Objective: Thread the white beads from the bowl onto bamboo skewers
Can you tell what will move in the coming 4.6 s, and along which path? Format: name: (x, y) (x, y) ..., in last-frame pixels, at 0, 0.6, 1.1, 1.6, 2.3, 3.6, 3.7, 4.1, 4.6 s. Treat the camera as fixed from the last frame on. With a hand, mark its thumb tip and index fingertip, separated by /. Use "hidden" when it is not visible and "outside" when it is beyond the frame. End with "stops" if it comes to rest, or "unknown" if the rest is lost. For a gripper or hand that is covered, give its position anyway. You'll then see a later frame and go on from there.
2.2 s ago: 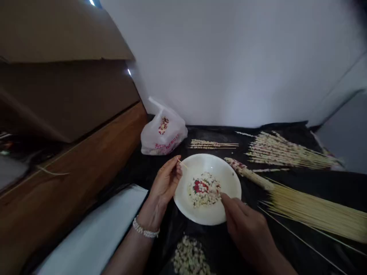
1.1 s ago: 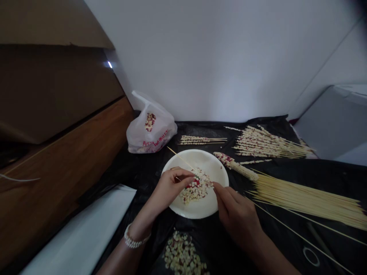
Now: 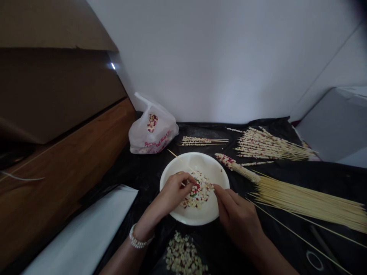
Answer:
left hand: (194, 184)/(197, 186) (181, 166)/(188, 163) (184, 168)/(187, 163) (170, 162)/(170, 157) (163, 160)/(162, 154) stops

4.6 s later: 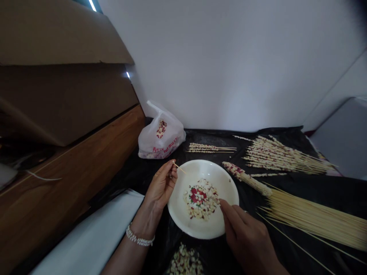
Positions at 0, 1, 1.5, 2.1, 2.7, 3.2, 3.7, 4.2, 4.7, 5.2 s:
left hand: (173, 164)/(174, 161) (177, 165)/(178, 163) (175, 166)/(177, 161) (170, 163)/(170, 158) (172, 166)/(170, 159) (171, 163)/(175, 160) (177, 166)/(179, 162) (206, 185)/(208, 185) (199, 188)/(201, 175) (191, 176)/(195, 174)

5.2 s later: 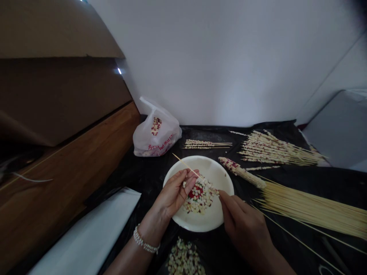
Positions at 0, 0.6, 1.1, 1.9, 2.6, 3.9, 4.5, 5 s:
left hand: (187, 173)/(190, 170) (186, 176)/(189, 165) (186, 173)/(187, 164) (180, 169)/(181, 165) (169, 164)/(168, 157) (169, 164)/(167, 159) (167, 162)/(169, 158) (168, 162)/(170, 159)

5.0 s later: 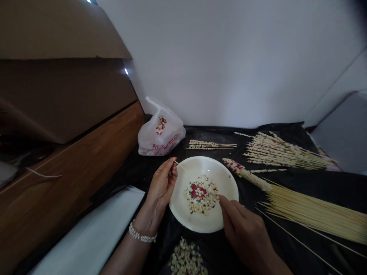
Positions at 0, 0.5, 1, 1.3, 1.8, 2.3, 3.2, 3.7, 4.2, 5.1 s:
left hand: (173, 162)/(175, 159) (175, 162)/(177, 160) (179, 164)/(180, 162) (189, 167)/(189, 167) (203, 177)/(203, 180) (203, 176)/(206, 179) (183, 168)/(184, 163) (172, 162)/(172, 157) stops

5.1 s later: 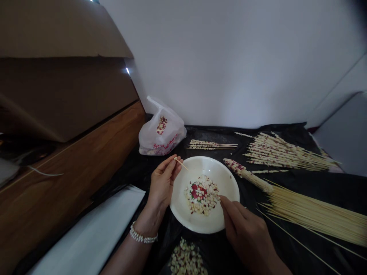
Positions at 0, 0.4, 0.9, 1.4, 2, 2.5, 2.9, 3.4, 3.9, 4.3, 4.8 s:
left hand: (175, 161)/(174, 156) (173, 161)/(175, 158) (175, 163)/(175, 159) (195, 173)/(195, 169) (198, 174)/(202, 171) (192, 177)/(194, 167) (186, 169)/(189, 165) (177, 164)/(177, 158) (174, 163)/(172, 157) stops

